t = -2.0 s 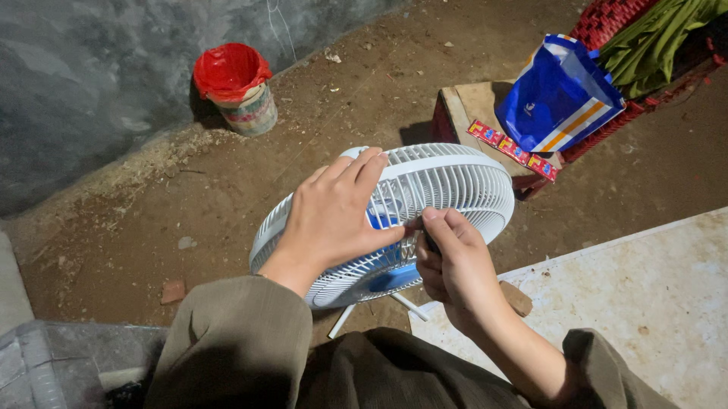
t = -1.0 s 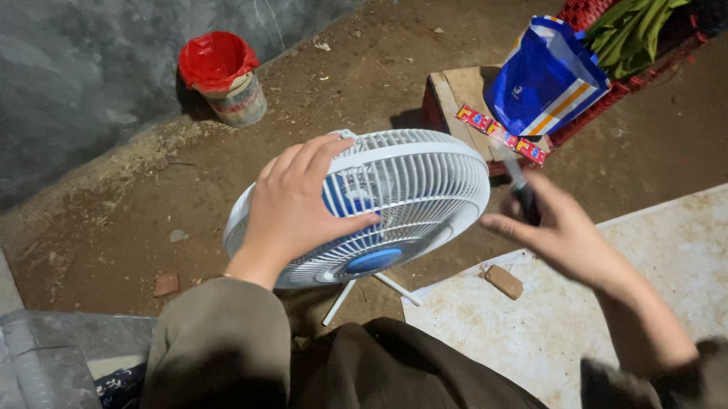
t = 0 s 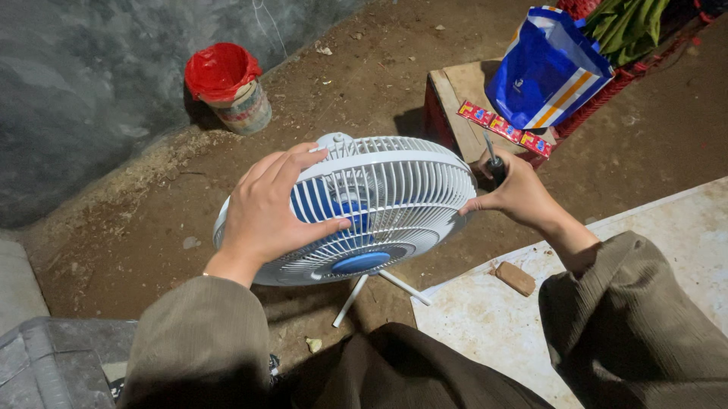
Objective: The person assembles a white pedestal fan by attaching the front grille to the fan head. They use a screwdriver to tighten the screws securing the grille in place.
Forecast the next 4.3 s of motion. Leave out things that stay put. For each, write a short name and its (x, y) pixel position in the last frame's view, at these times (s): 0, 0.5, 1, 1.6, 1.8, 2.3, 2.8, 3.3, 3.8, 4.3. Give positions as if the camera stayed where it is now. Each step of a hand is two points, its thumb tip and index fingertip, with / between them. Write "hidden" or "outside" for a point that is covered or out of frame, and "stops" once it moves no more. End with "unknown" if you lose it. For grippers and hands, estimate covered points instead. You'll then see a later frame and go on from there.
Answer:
white pedestal fan with blue blades: (348, 211) (359, 214) (363, 222) (342, 220) (334, 208) (335, 206) (335, 199) (344, 211) (342, 204) (342, 203)
black-handled screwdriver: (496, 164) (545, 171) (472, 175) (461, 151) (462, 140) (464, 141) (491, 181) (497, 173) (473, 163) (469, 171)
left hand: (346, 226)/(321, 155) (347, 236)/(313, 155) (313, 196)/(306, 170) (243, 234)/(234, 200) (213, 267)/(205, 229) (259, 278)/(210, 244) (259, 266)/(219, 237) (269, 277)/(227, 232) (265, 280)/(225, 261) (267, 277)/(227, 253)
right hand: (462, 208)/(486, 178) (506, 201)/(513, 174) (446, 213)/(450, 164) (440, 181)/(438, 143) (440, 166)/(441, 130) (439, 166)/(450, 143) (458, 178)/(459, 173) (455, 200)/(471, 149) (448, 197)/(459, 157) (444, 201)/(453, 158)

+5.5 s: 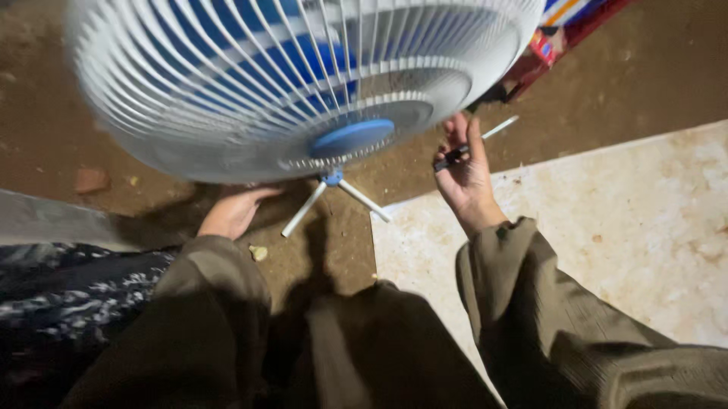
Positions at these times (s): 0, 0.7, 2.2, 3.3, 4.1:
white pedestal fan with blue blades: (313, 68) (279, 66) (347, 69) (336, 93) (360, 57)
black-handled screwdriver: (466, 149) (361, 139) (570, 93) (308, 9) hidden
left hand: (272, 191)/(273, 174) (290, 150)/(278, 135) (107, 102)/(158, 87) (262, 183)/(155, 104) (255, 149)/(196, 107)
right hand: (476, 121)/(458, 114) (364, 120)/(357, 122) (533, 86)/(560, 36) (306, 39)/outside (221, 99)/(214, 81)

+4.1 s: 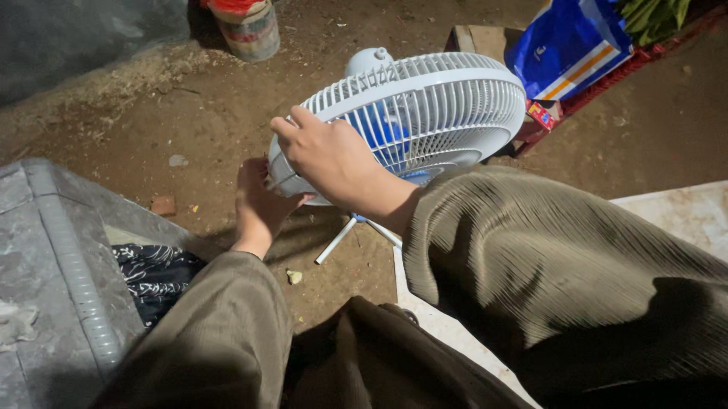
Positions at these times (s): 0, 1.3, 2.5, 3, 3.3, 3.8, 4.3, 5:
white pedestal fan with blue blades: (398, 127) (415, 128) (369, 132) (373, 135) (376, 134) (415, 157) (421, 142) (421, 134)
black-handled screwdriver: hidden (549, 100) (507, 154) (501, 149) (504, 161) (557, 85) (584, 107) (553, 125)
left hand: (310, 196)/(268, 165) (386, 94)/(367, 76) (205, 177)/(206, 161) (219, 144)/(214, 144) (229, 152)/(236, 137) (393, 123)/(367, 69) (405, 129)/(385, 59) (393, 126)/(365, 61)
right hand: (310, 159)/(305, 147) (526, 91)/(509, 77) (504, 131)/(482, 133) (491, 125)/(469, 137) (487, 142)/(479, 149) (519, 87)/(516, 70) (556, 105)/(539, 94) (520, 142)/(522, 111)

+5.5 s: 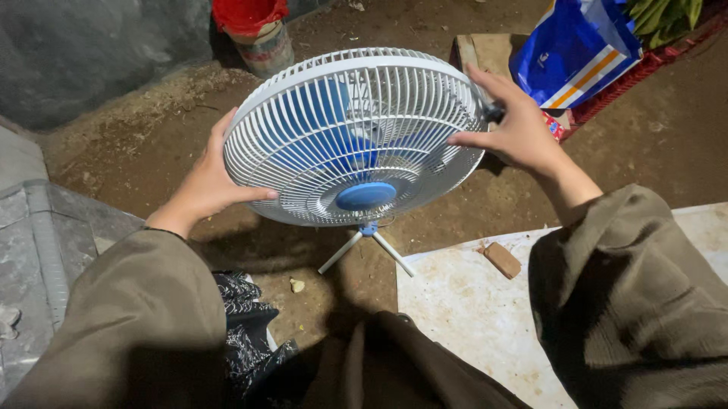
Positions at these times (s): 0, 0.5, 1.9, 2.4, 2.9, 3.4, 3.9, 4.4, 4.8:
black-handled screwdriver: (489, 109) (479, 106) (411, 106) (409, 130) (419, 87) (401, 93) (405, 109) (399, 107) (399, 110)
left hand: (276, 195)/(235, 105) (281, 186)/(236, 107) (369, 91)/(329, 49) (369, 90)/(334, 49) (375, 107)/(350, 47) (376, 96)/(348, 50) (377, 108)/(341, 54) (373, 110)/(337, 48) (374, 113)/(336, 49)
right hand: (454, 144)/(471, 67) (440, 139)/(466, 61) (392, 98)/(410, 101) (399, 127)/(410, 136) (413, 99)/(436, 104) (396, 103)/(419, 87) (397, 113)/(418, 104) (389, 109)/(408, 101) (392, 107)/(410, 101)

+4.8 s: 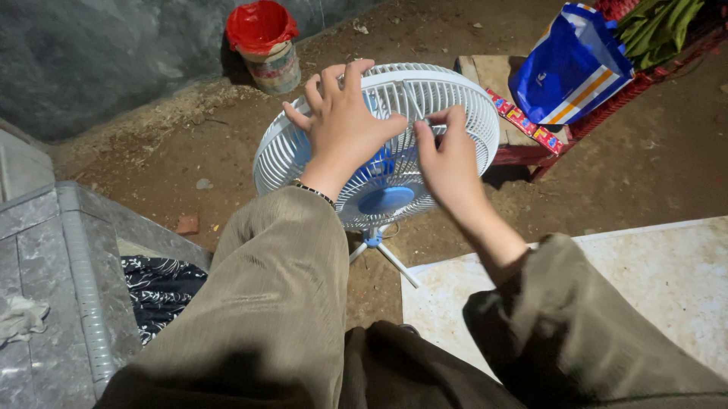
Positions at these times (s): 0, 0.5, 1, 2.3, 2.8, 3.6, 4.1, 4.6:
black-handled screwdriver: (423, 125) (468, 61) (452, 61) (441, 66) (487, 63) (535, 127) (433, 133) (419, 134)
left hand: (399, 127)/(367, 67) (389, 118)/(370, 68) (389, 119)/(344, 96) (374, 123)/(339, 100) (408, 131)/(368, 89) (389, 114)/(349, 87) (396, 122)/(353, 90) (399, 123)/(365, 95)
right hand: (418, 122)/(434, 117) (426, 129)/(460, 72) (420, 101)/(430, 71) (409, 98)/(443, 88) (449, 75)/(482, 87) (511, 137)/(515, 119) (441, 143)/(445, 138) (423, 143)/(429, 138)

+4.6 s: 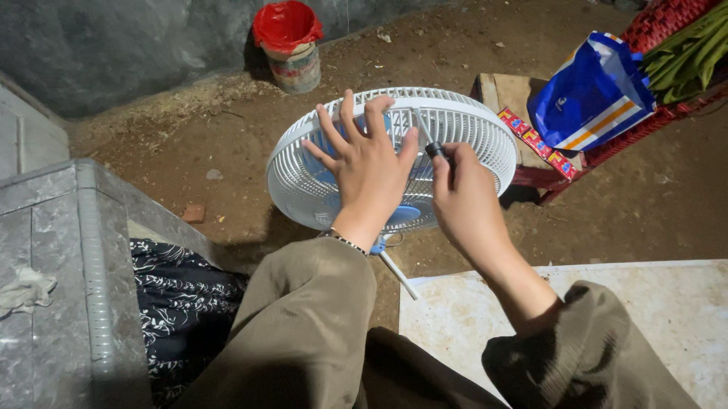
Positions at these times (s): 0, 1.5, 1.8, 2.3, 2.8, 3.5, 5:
white pedestal fan with blue blades: (391, 160) (395, 154) (400, 149) (399, 154) (415, 152) (409, 161) (394, 153)
black-handled screwdriver: (433, 150) (438, 128) (450, 109) (518, 157) (542, 194) (554, 193) hidden
left hand: (414, 137)/(383, 106) (414, 146)/(390, 114) (411, 147)/(399, 120) (412, 147)/(398, 115) (411, 145)/(398, 109) (429, 130)/(386, 106) (316, 178)/(279, 153)
right hand: (437, 159)/(443, 154) (442, 120)/(455, 141) (448, 103)/(464, 125) (506, 167)/(511, 162) (537, 200)/(538, 205) (549, 196)/(546, 205) (264, 173)/(289, 154)

